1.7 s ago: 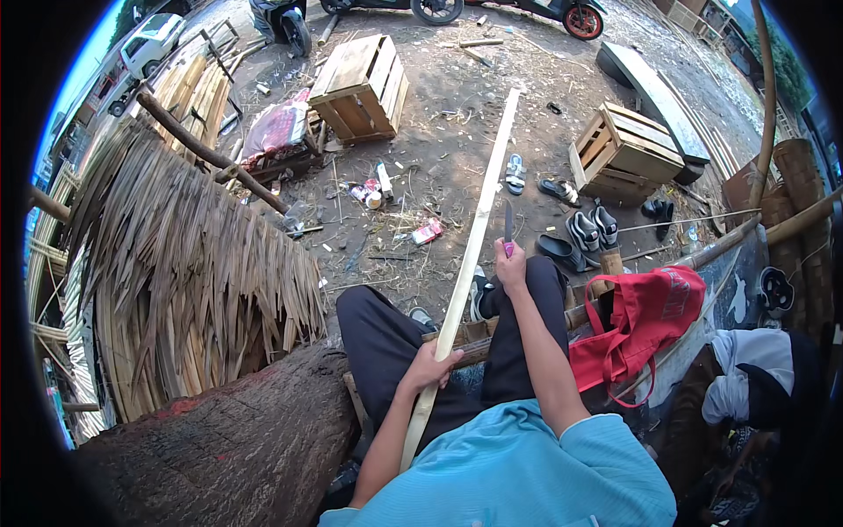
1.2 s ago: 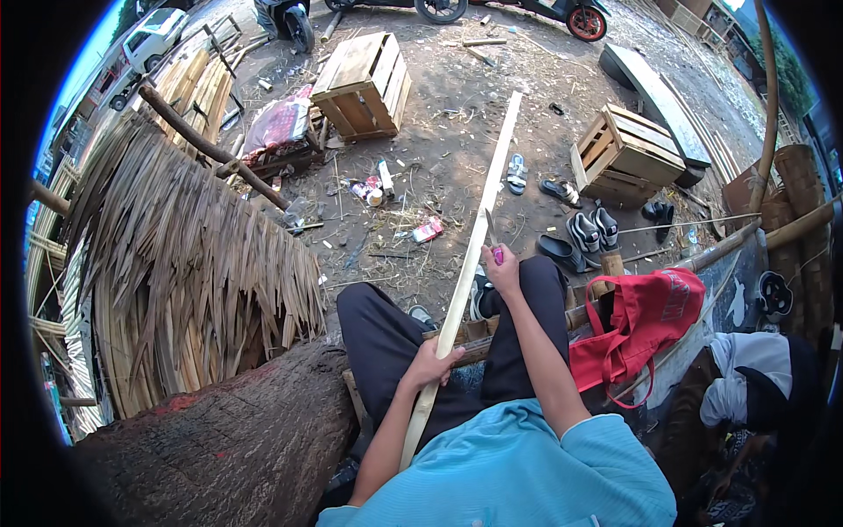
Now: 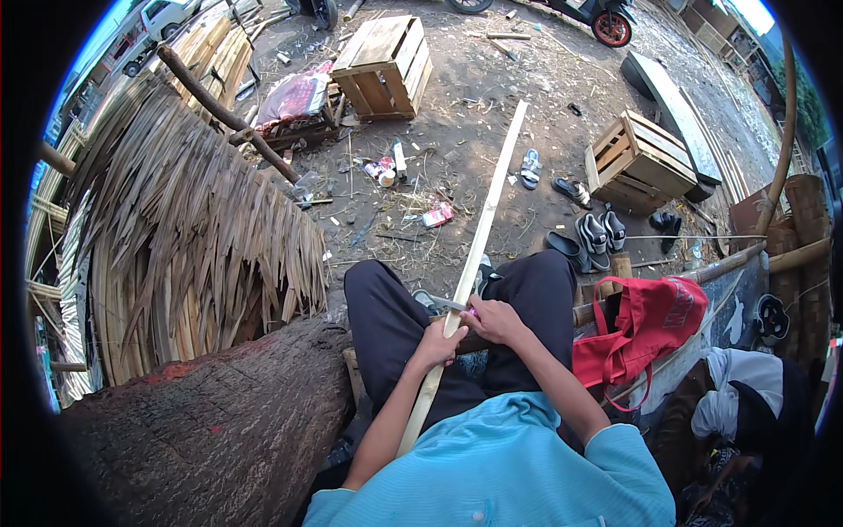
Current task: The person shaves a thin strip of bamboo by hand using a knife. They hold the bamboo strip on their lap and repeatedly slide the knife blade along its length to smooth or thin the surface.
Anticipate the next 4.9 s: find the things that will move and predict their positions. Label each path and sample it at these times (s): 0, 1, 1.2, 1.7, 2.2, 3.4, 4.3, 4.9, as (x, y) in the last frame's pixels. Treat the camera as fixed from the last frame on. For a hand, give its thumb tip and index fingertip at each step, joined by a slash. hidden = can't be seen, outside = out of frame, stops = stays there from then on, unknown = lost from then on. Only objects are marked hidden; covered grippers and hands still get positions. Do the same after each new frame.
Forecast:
small knife with pink handle: (464, 310) (460, 310) (463, 305) (466, 303) (467, 293) (481, 266) (517, 219) (480, 254)
right hand: (462, 310)/(475, 309) (459, 307)/(477, 313) (460, 302)/(479, 310) (461, 300)/(479, 305) (466, 291)/(484, 298) (478, 266)/(496, 273) (508, 216)/(512, 228) (479, 250)/(497, 255)

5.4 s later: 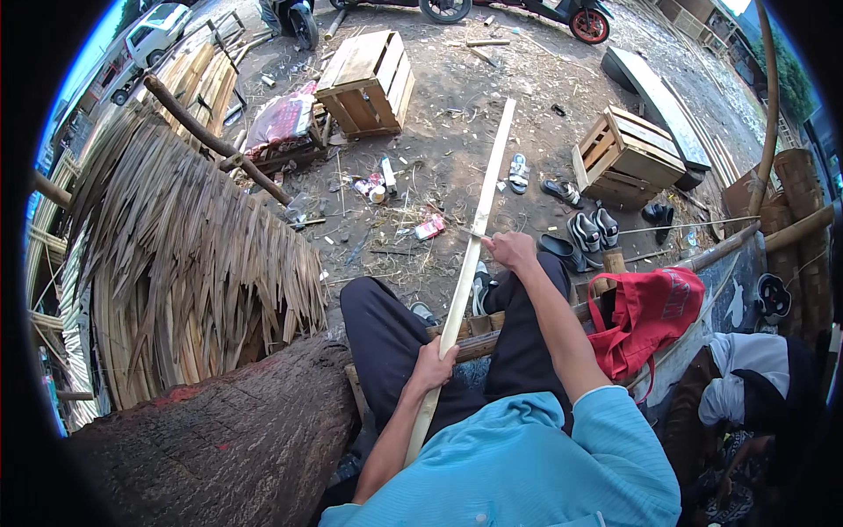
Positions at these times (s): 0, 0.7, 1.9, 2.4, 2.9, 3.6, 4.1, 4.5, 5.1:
long pale bamboo strip: (465, 279) (466, 276) (464, 299) (465, 290) (466, 294) (465, 299) (464, 294) (461, 300) (464, 286)
small knife with pink handle: (482, 238) (481, 236) (463, 298) (459, 329) (463, 324) (464, 322) (461, 313) (465, 289) (463, 297)
right hand: (479, 238)/(496, 246) (481, 235)/(496, 239) (461, 298)/(480, 306) (459, 325)/(473, 323) (461, 323)/(481, 326) (462, 320)/(482, 321) (455, 313)/(477, 314) (463, 286)/(485, 292) (465, 296)/(485, 293)

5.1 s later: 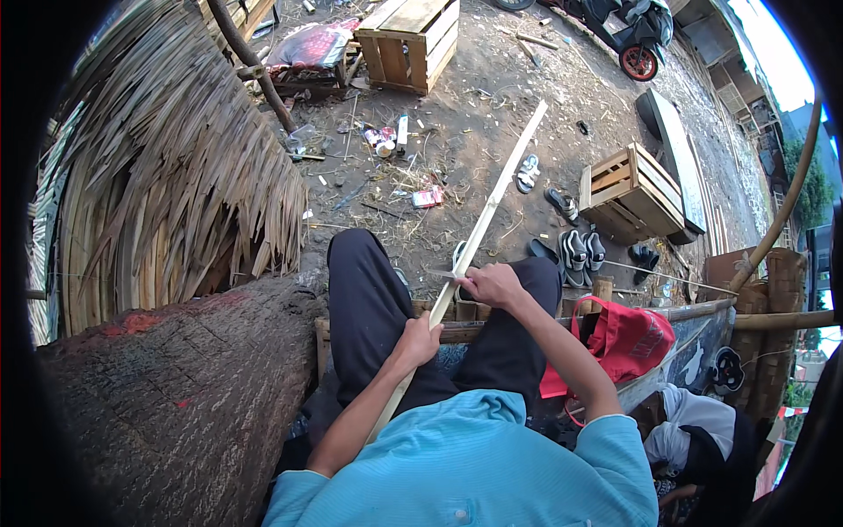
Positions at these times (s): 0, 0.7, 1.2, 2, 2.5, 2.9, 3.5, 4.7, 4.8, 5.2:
long pale bamboo strip: (462, 266) (466, 265) (465, 265) (470, 261) (481, 250) (487, 247) (469, 251) (464, 256) stops
small knife with pink handle: (457, 277) (451, 289) (450, 288) (486, 244) (487, 248) (567, 202) (447, 308) (450, 300) (449, 303) (460, 292)
left hand: (441, 321)/(430, 318) (442, 322)/(430, 319) (440, 324)/(429, 319) (442, 328)/(429, 323) (441, 333)/(431, 326) (436, 337)/(427, 328) (435, 329)/(434, 327) (440, 331)/(434, 329) stops
right hand: (460, 277)/(478, 279) (456, 278)/(474, 283) (454, 284)/(473, 288) (488, 242)/(501, 252) (497, 233)/(514, 238) (567, 198)/(573, 213) (448, 303)/(462, 306) (450, 299)/(461, 307) (451, 299)/(459, 308) (466, 292)/(466, 301)

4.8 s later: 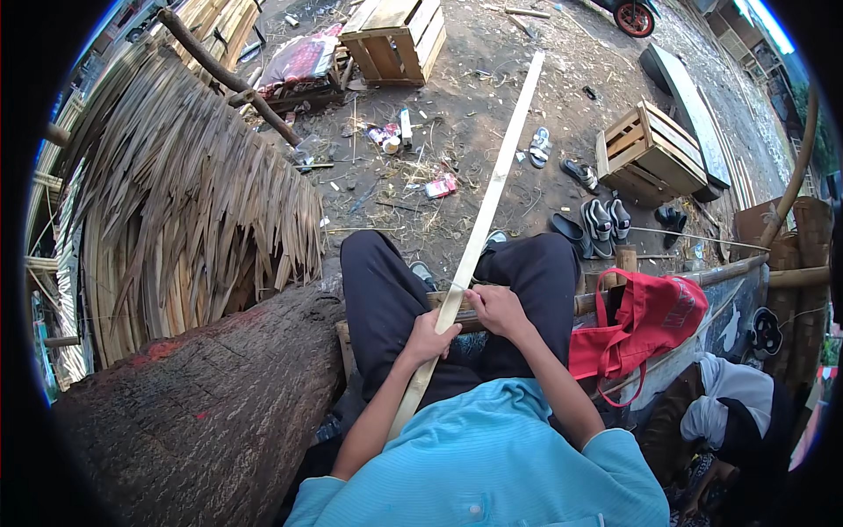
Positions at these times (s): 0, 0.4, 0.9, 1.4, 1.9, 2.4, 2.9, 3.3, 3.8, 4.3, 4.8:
long pale bamboo strip: (476, 244) (478, 247) (479, 253) (465, 263) (469, 259) (467, 263) (466, 263) (465, 259) (464, 260) (456, 262) (472, 258)
small knife with pink handle: (466, 292) (476, 280) (464, 313) (458, 314) (448, 319) (455, 312) (481, 263) (444, 308) (477, 253) (469, 248) (479, 253)
left hand: (460, 322)/(454, 321) (462, 320)/(458, 319) (469, 324)/(465, 313) (465, 320)/(459, 304) (457, 320)/(460, 310) (458, 316)/(455, 318) (456, 321)/(453, 314) (453, 312)/(453, 312) (452, 315)/(455, 311) (451, 309)/(454, 304) (456, 314)/(459, 314)
right hand: (467, 289)/(478, 297) (481, 279)/(483, 288) (468, 308)/(477, 311) (462, 312)/(473, 314) (455, 319)/(463, 315) (454, 311)/(475, 314) (481, 262)/(497, 270) (450, 305)/(468, 306) (474, 252)/(491, 261) (469, 243)/(488, 252) (473, 257)/(489, 262)

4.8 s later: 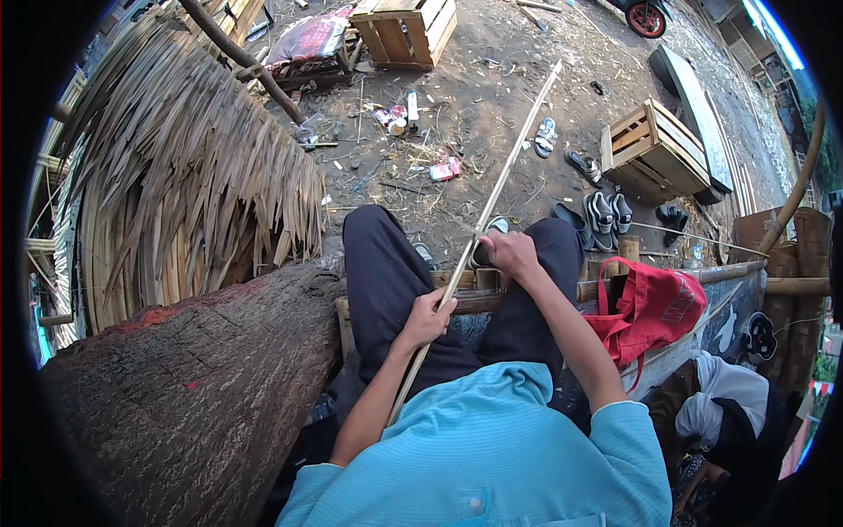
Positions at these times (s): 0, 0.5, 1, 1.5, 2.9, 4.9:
long pale bamboo strip: (473, 240) (476, 229) (479, 229) (478, 236) (475, 228) (493, 228)
small knife with pink handle: (479, 236) (481, 227) (504, 199) (462, 268) (472, 256) (470, 269)
right hand: (473, 240)/(489, 245) (477, 234)/(501, 238) (506, 205)/(523, 216) (463, 264)/(483, 266) (479, 252)/(500, 255) (469, 270)/(491, 272)

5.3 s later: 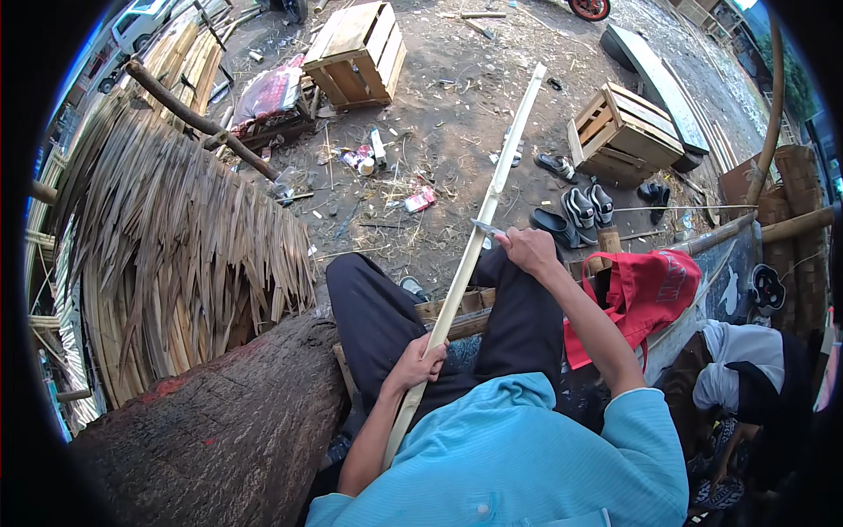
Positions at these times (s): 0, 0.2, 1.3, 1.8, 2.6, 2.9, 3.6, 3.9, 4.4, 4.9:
long pale bamboo strip: (470, 260) (470, 252) (481, 256) (454, 254) (447, 259) (446, 260) (435, 244) (432, 248) (433, 255) (431, 260)
small knife with pink handle: (498, 232) (469, 277) (485, 257) (460, 307) (443, 318) (441, 319) (467, 271) (467, 271) (434, 315) (430, 320)
left hand: (445, 343)/(449, 344) (446, 339)/(448, 341) (455, 337)/(452, 342) (446, 321)/(449, 331) (448, 327)/(450, 331) (443, 323)/(446, 335) (430, 335)/(428, 349) (431, 325)/(428, 339) (436, 323)/(436, 328) (432, 323)/(433, 331)
right hand: (497, 233)/(517, 239) (471, 276)/(493, 277) (481, 259)/(501, 261) (461, 315)/(471, 305) (446, 322)/(460, 322) (444, 321)/(460, 320) (460, 268)/(472, 278) (466, 267)/(473, 278) (437, 314)/(449, 312) (433, 320)/(443, 318)

